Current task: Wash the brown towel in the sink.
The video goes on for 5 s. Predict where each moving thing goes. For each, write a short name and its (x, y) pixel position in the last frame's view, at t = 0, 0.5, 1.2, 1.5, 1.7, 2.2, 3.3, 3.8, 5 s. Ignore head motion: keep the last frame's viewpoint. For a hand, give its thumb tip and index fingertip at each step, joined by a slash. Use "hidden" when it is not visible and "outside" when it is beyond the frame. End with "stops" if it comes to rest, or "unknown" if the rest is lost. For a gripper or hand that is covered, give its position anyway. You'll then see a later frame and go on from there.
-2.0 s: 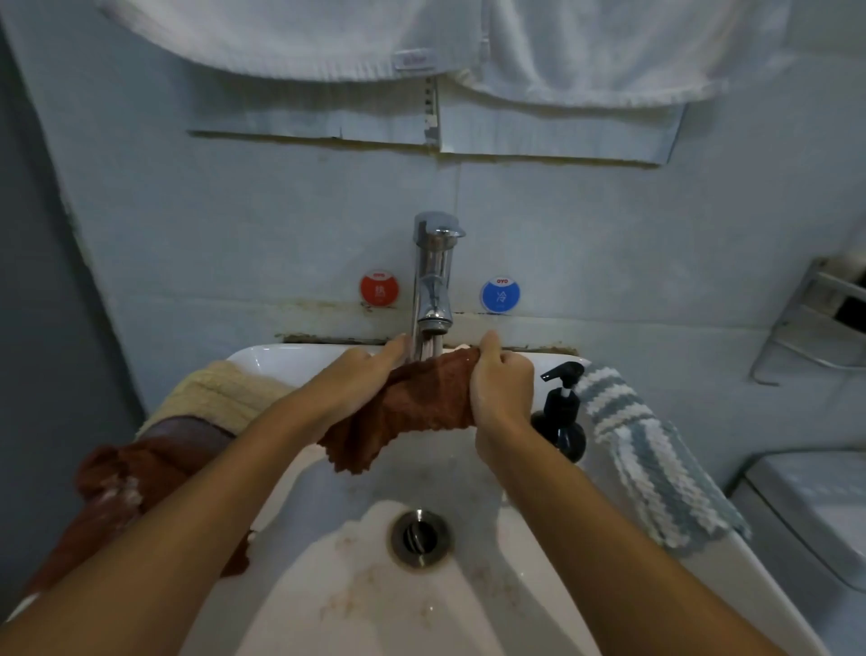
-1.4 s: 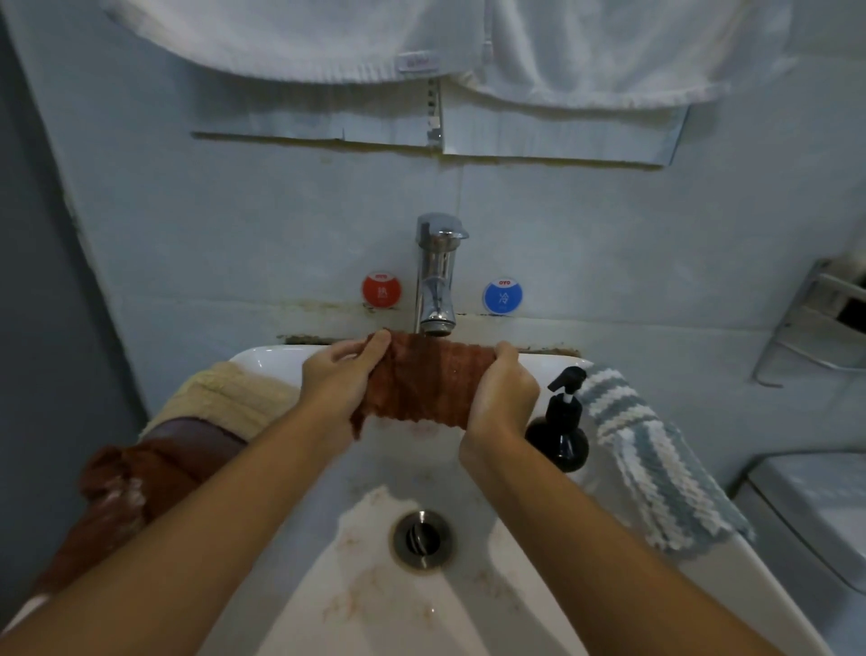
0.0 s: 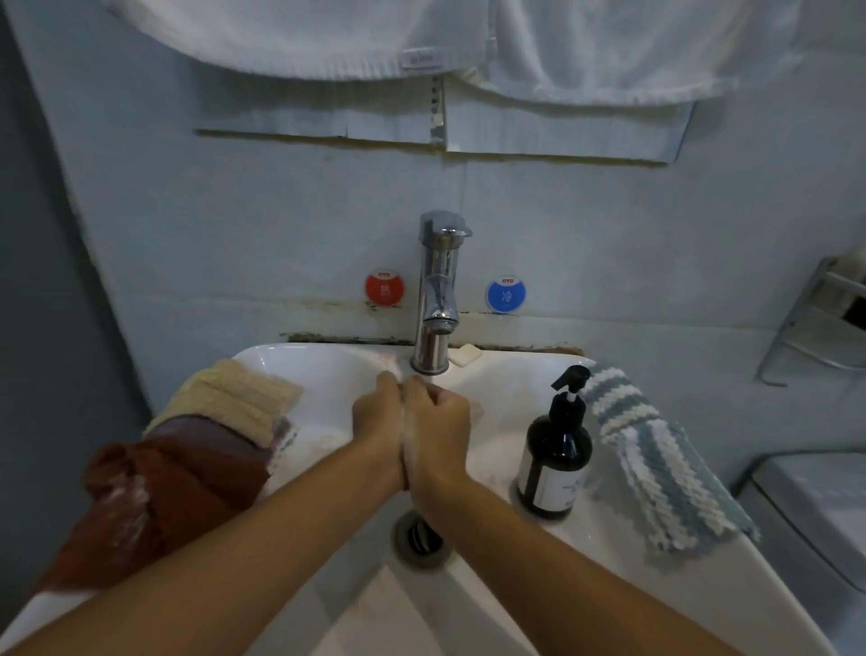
small brown towel: hidden hidden (434, 470) (420, 476) hidden hidden (396, 423) (421, 413) (421, 511)
left hand: (398, 376)/(413, 395) (404, 378)/(420, 395) (416, 365)/(444, 386) (400, 375)/(425, 393) (418, 357)/(444, 378) (418, 354)/(445, 374) (362, 308)/(365, 344) (369, 320)/(375, 353) (425, 371)/(440, 385)
right hand: (402, 378)/(382, 393) (402, 375)/(382, 392) (432, 373)/(411, 387) (410, 366)/(393, 384) (425, 384)/(404, 402) (429, 372)/(408, 386) (417, 375)/(395, 383) (460, 334)/(425, 346) (427, 375)/(408, 388)

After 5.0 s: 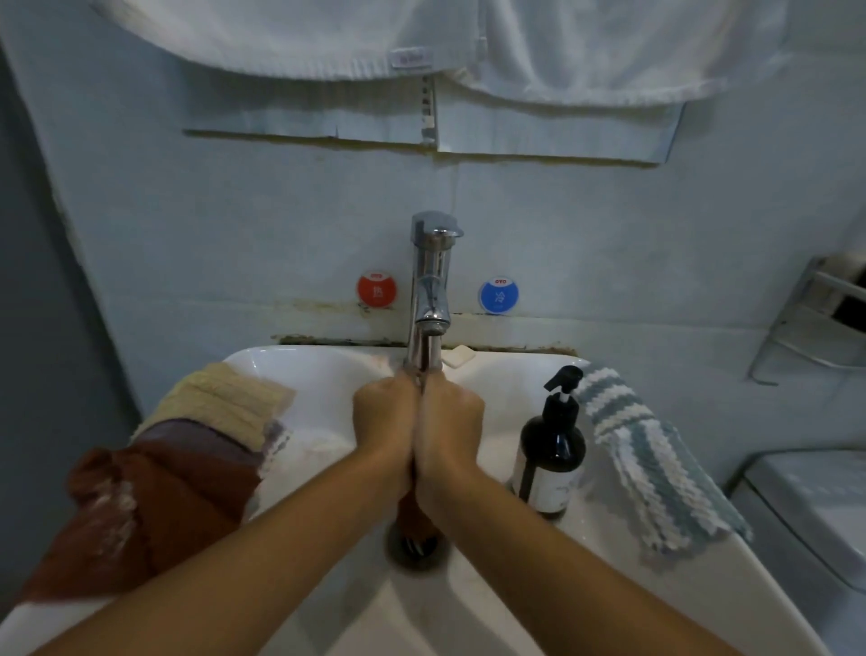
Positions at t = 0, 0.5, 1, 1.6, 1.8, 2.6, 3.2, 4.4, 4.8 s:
small brown towel: (414, 514) (411, 509) (411, 511) (398, 507) (420, 509) (405, 493) (418, 433) (444, 431) (444, 431)
right hand: (420, 376)/(400, 390) (409, 371)/(388, 386) (406, 374)/(382, 390) (393, 359)/(372, 378) (427, 377)/(409, 390) (406, 366)/(389, 378) (476, 341)/(444, 372) (449, 208)/(455, 204) (464, 218)/(468, 209)

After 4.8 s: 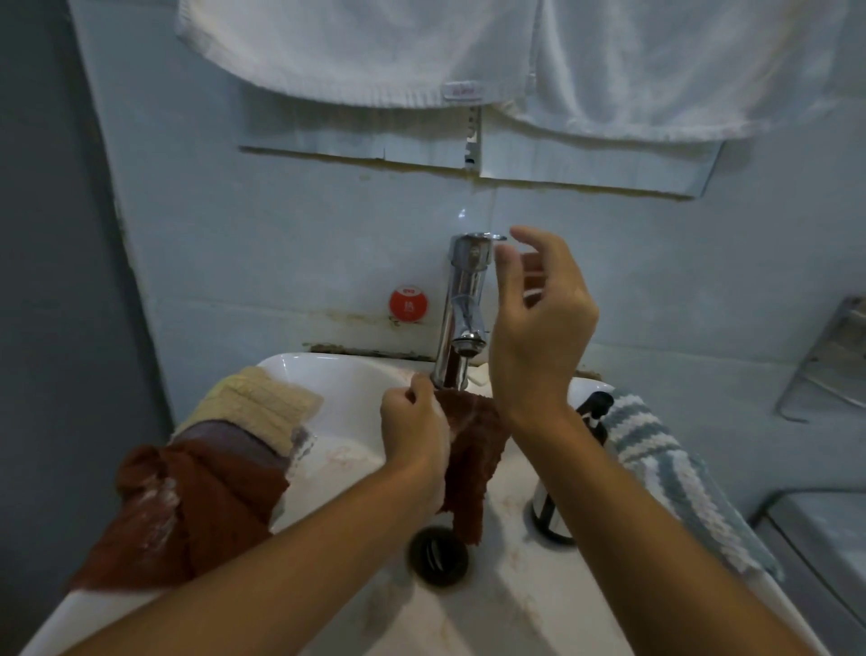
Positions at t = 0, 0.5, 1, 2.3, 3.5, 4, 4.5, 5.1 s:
small brown towel: (471, 449) (453, 434) (451, 500) (451, 496) (428, 424) (461, 478) (457, 482) (444, 381)
left hand: (415, 371)/(432, 389) (410, 354)/(422, 368) (445, 382)/(458, 402) (436, 370)/(450, 391) (368, 318)/(391, 343) (434, 385)/(457, 404) (432, 401)/(455, 425) (435, 373)/(453, 371)
right hand: (509, 245)/(512, 236) (465, 354)/(453, 389) (465, 379)/(446, 399) (455, 375)/(434, 401) (441, 375)/(419, 439) (449, 372)/(430, 402) (449, 399)/(441, 426) (457, 369)/(433, 389)

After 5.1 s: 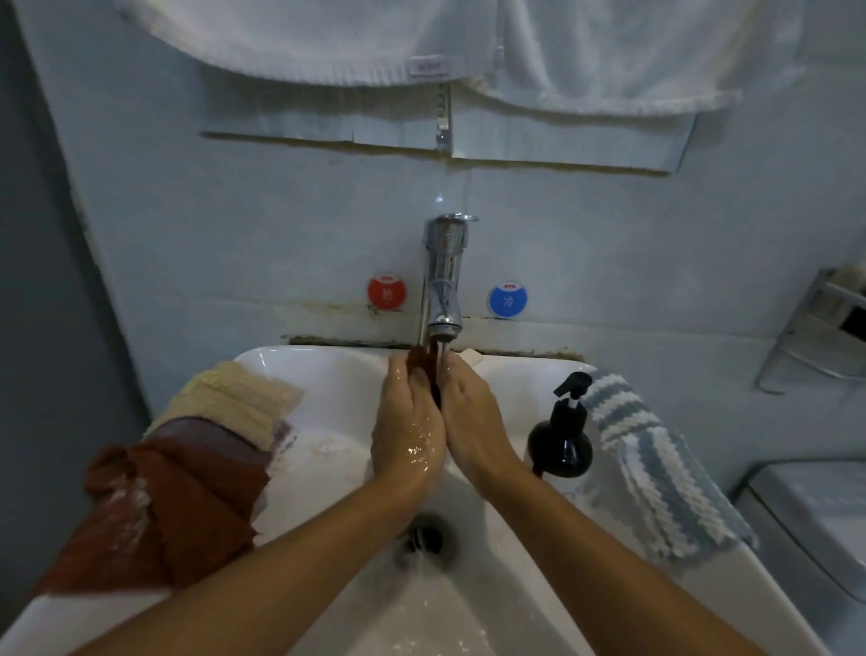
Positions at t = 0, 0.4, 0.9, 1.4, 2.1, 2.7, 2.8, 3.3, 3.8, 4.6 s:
small brown towel: (424, 368) (427, 388) (432, 411) hidden hidden hidden hidden (436, 404) hidden hidden
left hand: (413, 360)/(432, 357) (411, 376)/(430, 396) (385, 372)/(393, 375) (418, 382)/(437, 400) (412, 362)/(430, 377) (416, 377)/(437, 399) (413, 379)/(437, 402) (406, 361)/(423, 367) (422, 376)/(439, 396) (428, 367)/(438, 380)
right hand: (435, 355)/(413, 376) (430, 381)/(414, 415) (438, 373)/(434, 400) (431, 374)/(415, 397) (427, 367)/(410, 381) (433, 372)/(415, 397) (438, 372)/(416, 402) (445, 362)/(426, 372) (438, 372)/(421, 392) (441, 363)/(413, 384)

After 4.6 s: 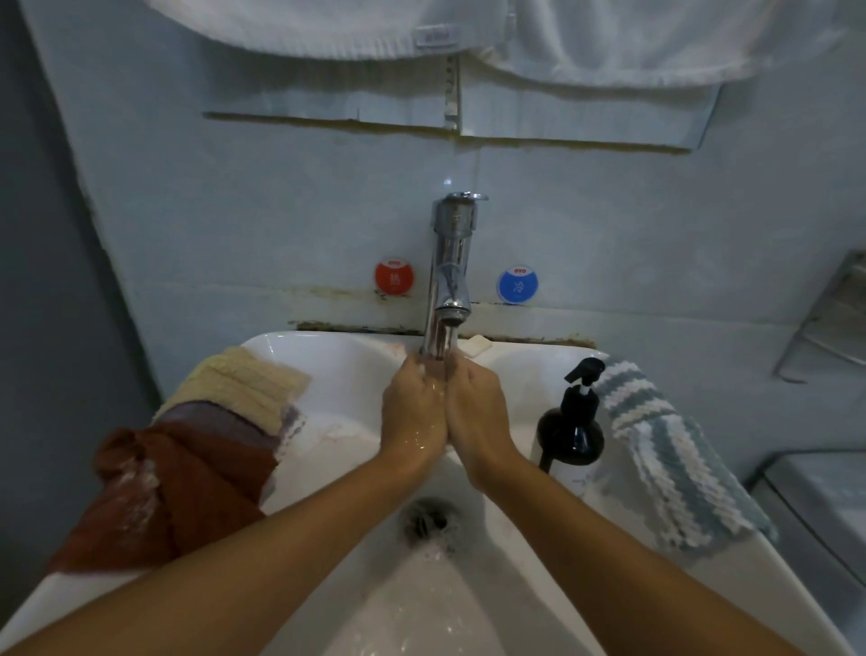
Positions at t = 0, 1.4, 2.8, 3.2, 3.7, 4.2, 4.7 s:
small brown towel: hidden (417, 392) (431, 457) (432, 484) (437, 469) (438, 487) (460, 457)
left hand: (436, 353)/(446, 367) (337, 350)/(355, 354) (418, 354)/(435, 365) (435, 356)/(445, 365) (416, 341)/(413, 347) (422, 340)/(434, 351) (446, 324)/(466, 354)
right hand: (449, 349)/(421, 370) (441, 331)/(442, 363) (441, 346)/(415, 363) (443, 351)/(422, 372) (451, 338)/(424, 361) (446, 340)/(428, 359) (457, 323)/(431, 352)

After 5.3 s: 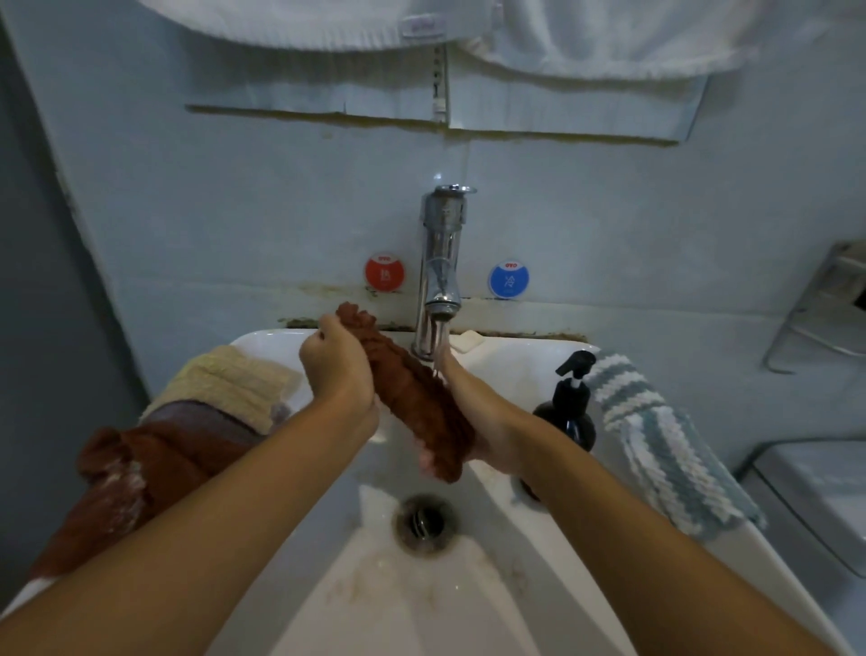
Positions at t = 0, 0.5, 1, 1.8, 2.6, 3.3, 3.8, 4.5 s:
small brown towel: (413, 395) (442, 438) (441, 415) (438, 378) (432, 382) (426, 385) (432, 385) (440, 384)
left hand: (333, 323)/(365, 313) (408, 359)/(430, 371) (419, 359)/(438, 378) (406, 341)/(426, 343) (416, 368)/(436, 390) (401, 360)/(410, 370) (413, 351)/(435, 373) (414, 366)/(413, 363)
right hand: (437, 335)/(409, 416) (431, 357)/(413, 377) (423, 365)/(409, 387) (454, 335)/(437, 346) (432, 365)/(422, 390) (440, 345)/(424, 364) (426, 360)/(417, 387) (465, 340)/(450, 355)

